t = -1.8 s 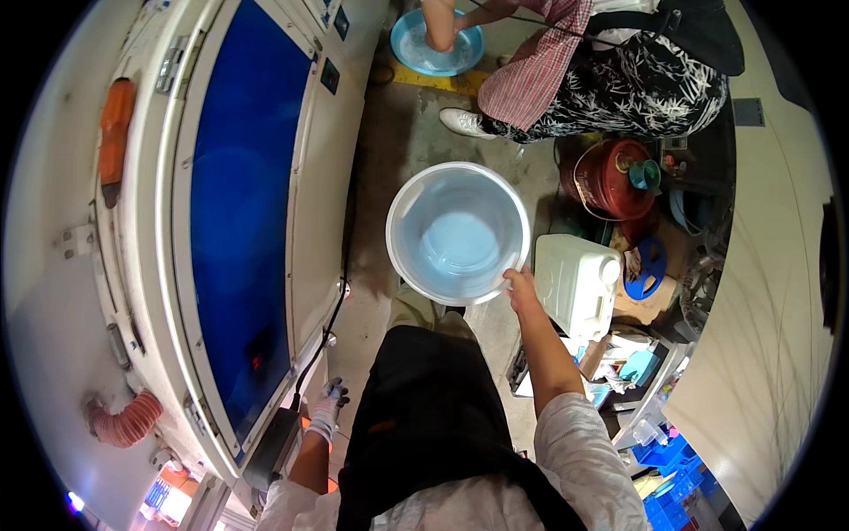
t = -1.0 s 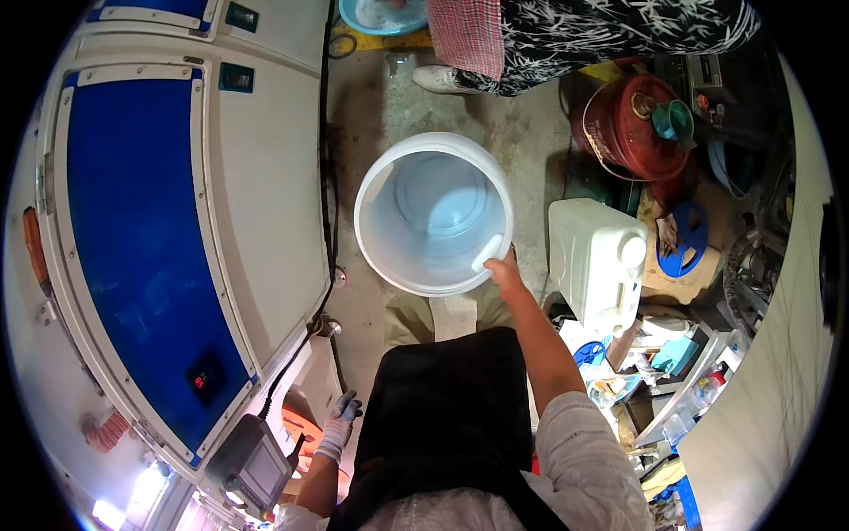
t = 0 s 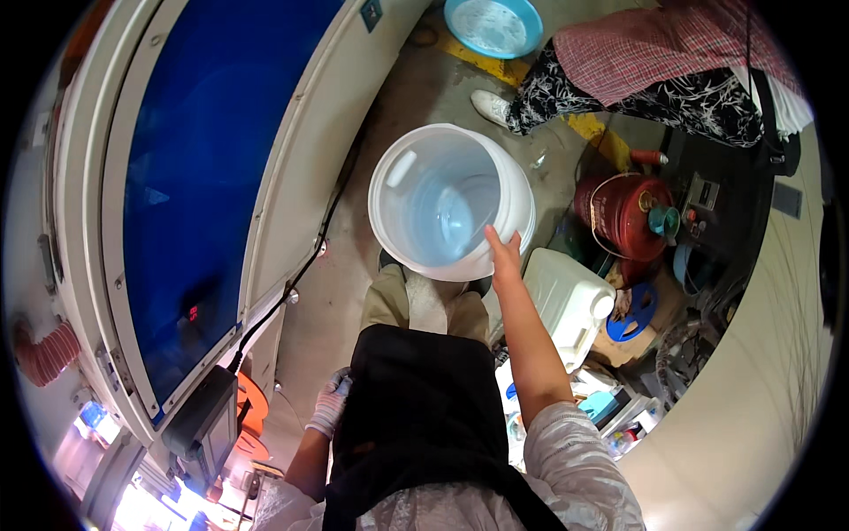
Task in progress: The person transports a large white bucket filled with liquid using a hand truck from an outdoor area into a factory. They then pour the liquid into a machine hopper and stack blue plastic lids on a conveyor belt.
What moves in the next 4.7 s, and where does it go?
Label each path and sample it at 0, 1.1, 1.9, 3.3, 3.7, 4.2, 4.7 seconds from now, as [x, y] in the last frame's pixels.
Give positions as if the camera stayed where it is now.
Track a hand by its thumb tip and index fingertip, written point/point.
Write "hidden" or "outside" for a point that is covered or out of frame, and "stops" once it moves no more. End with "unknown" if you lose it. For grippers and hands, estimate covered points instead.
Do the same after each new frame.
large white plastic bucket: [448, 203] [459, 217] [535, 232] outside hidden hidden hidden
left hand: [349, 379]/[349, 369] [339, 369]/[341, 360] [400, 349]/[395, 331] [652, 48]/[628, 33] [653, 14]/[633, 2] outside outside
right hand: [489, 227]/[508, 226] [472, 245]/[513, 240] [569, 265]/[584, 257] unknown

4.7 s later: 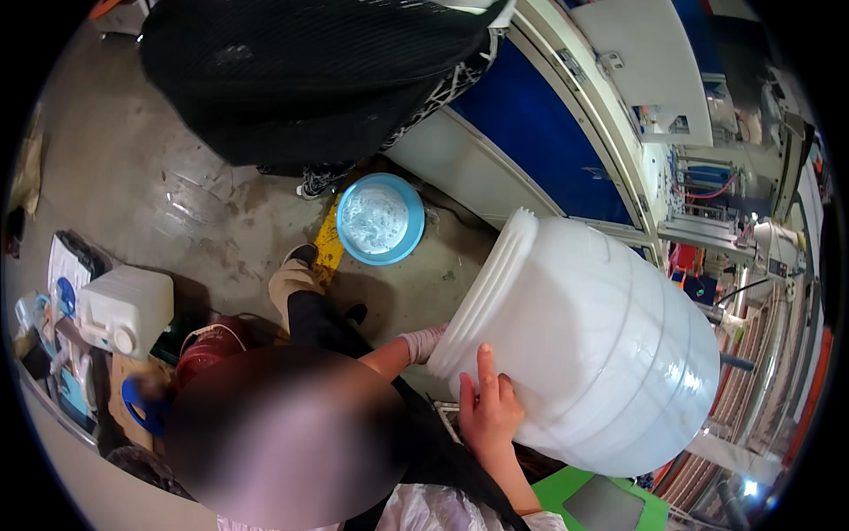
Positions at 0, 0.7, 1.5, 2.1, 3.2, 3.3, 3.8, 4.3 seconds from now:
large white plastic bucket: [580, 341] [586, 353] [602, 340] [581, 367] [148, 283] [118, 272] [73, 198] [103, 119]
left hand: [467, 351]/[478, 346] [469, 364]/[482, 354] [488, 348]/[499, 333] [465, 345]/[469, 319] [175, 342]/[150, 348] [148, 335]/[125, 345] [78, 258]/[60, 274] [57, 278]/[57, 294]
right hand: [470, 378]/[488, 348] [461, 388]/[473, 357] [472, 379]/[483, 349] [510, 407]/[529, 389] [212, 272]/[241, 232] [172, 257]/[208, 218] [116, 188]/[131, 165] [121, 140]/[150, 118]

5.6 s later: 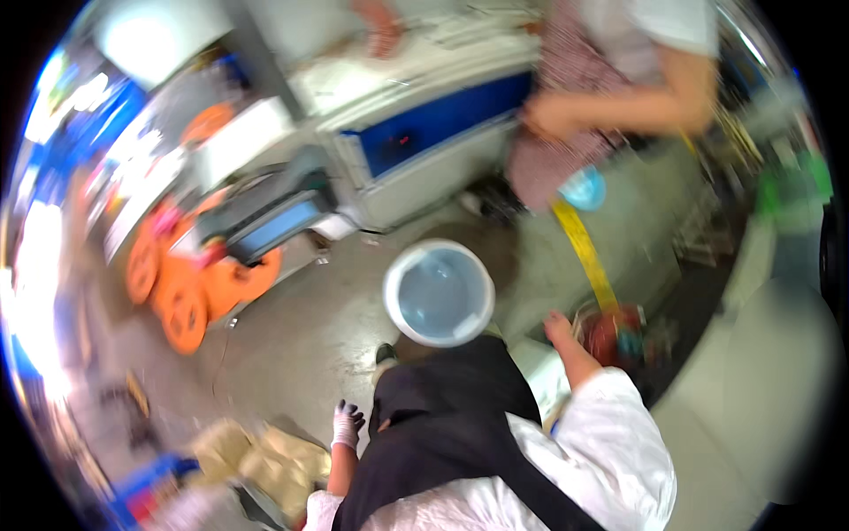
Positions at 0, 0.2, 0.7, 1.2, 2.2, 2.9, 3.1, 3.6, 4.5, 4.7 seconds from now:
left hand: [351, 405]/[342, 400] [305, 395]/[301, 385] [346, 333]/[342, 319] [315, 365]/[314, 358] [335, 370]/[335, 362] [340, 374]/[339, 368] [335, 373]/[334, 370] [339, 378]/[336, 364] [321, 364]/[320, 353] [331, 368]/[329, 351]
right hand: [540, 321]/[544, 311] [504, 388]/[512, 383] [487, 418]/[497, 414] [506, 401]/[509, 396] [500, 393]/[503, 386] [500, 389]/[504, 382] [498, 392]/[502, 385] [502, 405]/[505, 398] [498, 397]/[503, 391] [499, 405]/[504, 399]

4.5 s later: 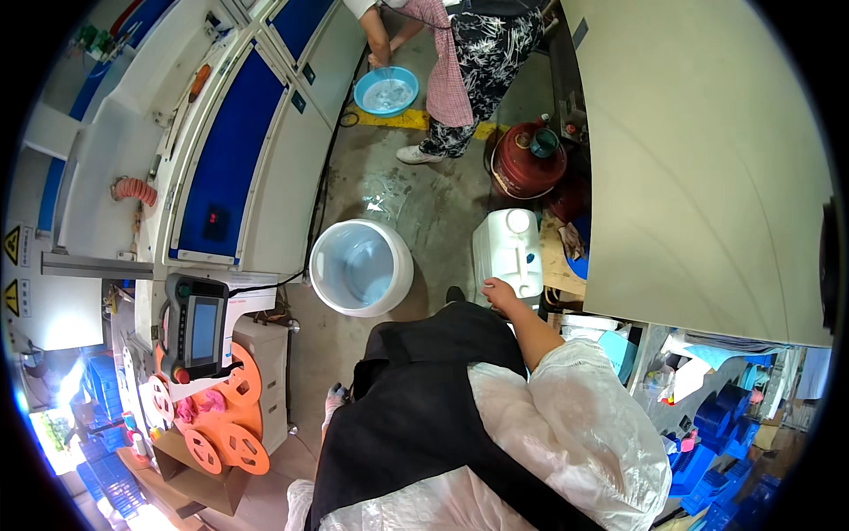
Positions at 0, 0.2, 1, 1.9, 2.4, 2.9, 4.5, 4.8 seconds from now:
left hand: [345, 390]/[341, 383] [348, 385]/[340, 376] [360, 388]/[360, 384] [358, 382]/[354, 376] [255, 353]/[233, 342] [142, 348]/[124, 340] [119, 323]/[127, 316] [118, 324]/[123, 318]
right hand: [481, 289]/[483, 281] [489, 294]/[492, 285] [477, 266]/[474, 257] [488, 287]/[489, 280] [476, 279]/[477, 272] [376, 323]/[378, 308] [436, 435]/[444, 428] [437, 442]/[445, 434]

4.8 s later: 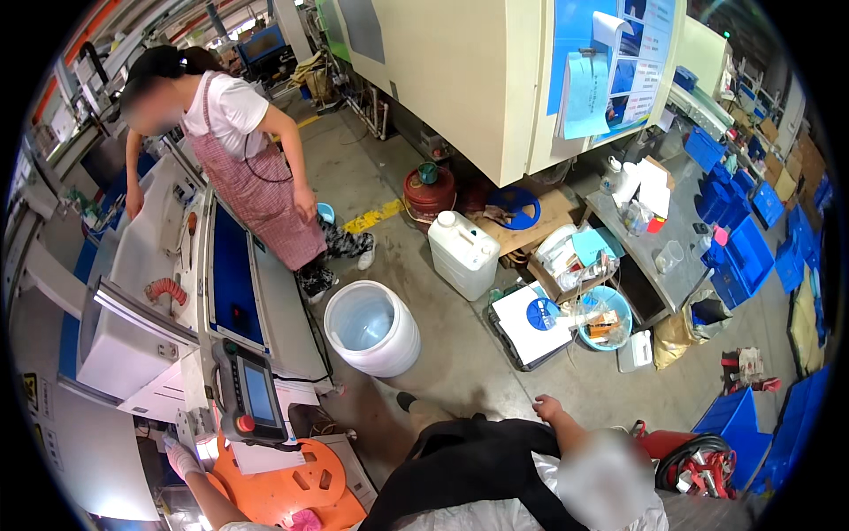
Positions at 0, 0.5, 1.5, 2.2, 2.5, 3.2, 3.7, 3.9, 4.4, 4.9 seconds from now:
left hand: [166, 434]/[170, 436] [175, 440]/[177, 445] [175, 432]/[176, 437] [177, 428]/[180, 436] [172, 431]/[176, 439] [170, 441]/[178, 440] [181, 443]/[173, 439] [181, 430]/[173, 429] [176, 433]/[170, 434] [182, 419]/[170, 416]
right hand: [532, 406]/[534, 397] [536, 403]/[536, 397] [526, 400]/[525, 396] [175, 305]/[161, 272] [387, 366]/[381, 357] [530, 406]/[532, 403] [508, 335]/[508, 321] [348, 295]/[341, 280] [231, 321]/[224, 308] [558, 388]/[566, 382]

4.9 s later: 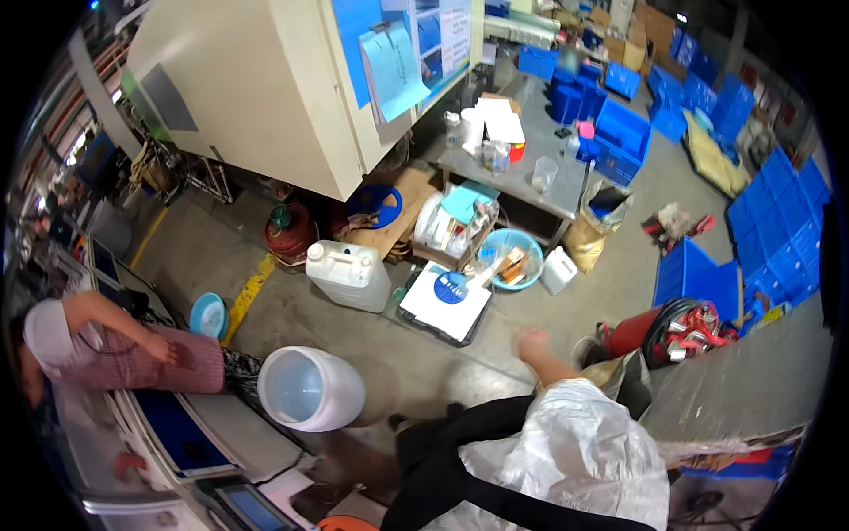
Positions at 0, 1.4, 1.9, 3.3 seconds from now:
left hand: outside [422, 323]/[415, 327] [536, 259]/[525, 261] [621, 183]/[616, 185]
right hand: [504, 349]/[508, 339] [574, 404]/[574, 407] [648, 293]/[647, 291] [683, 216]/[681, 218]

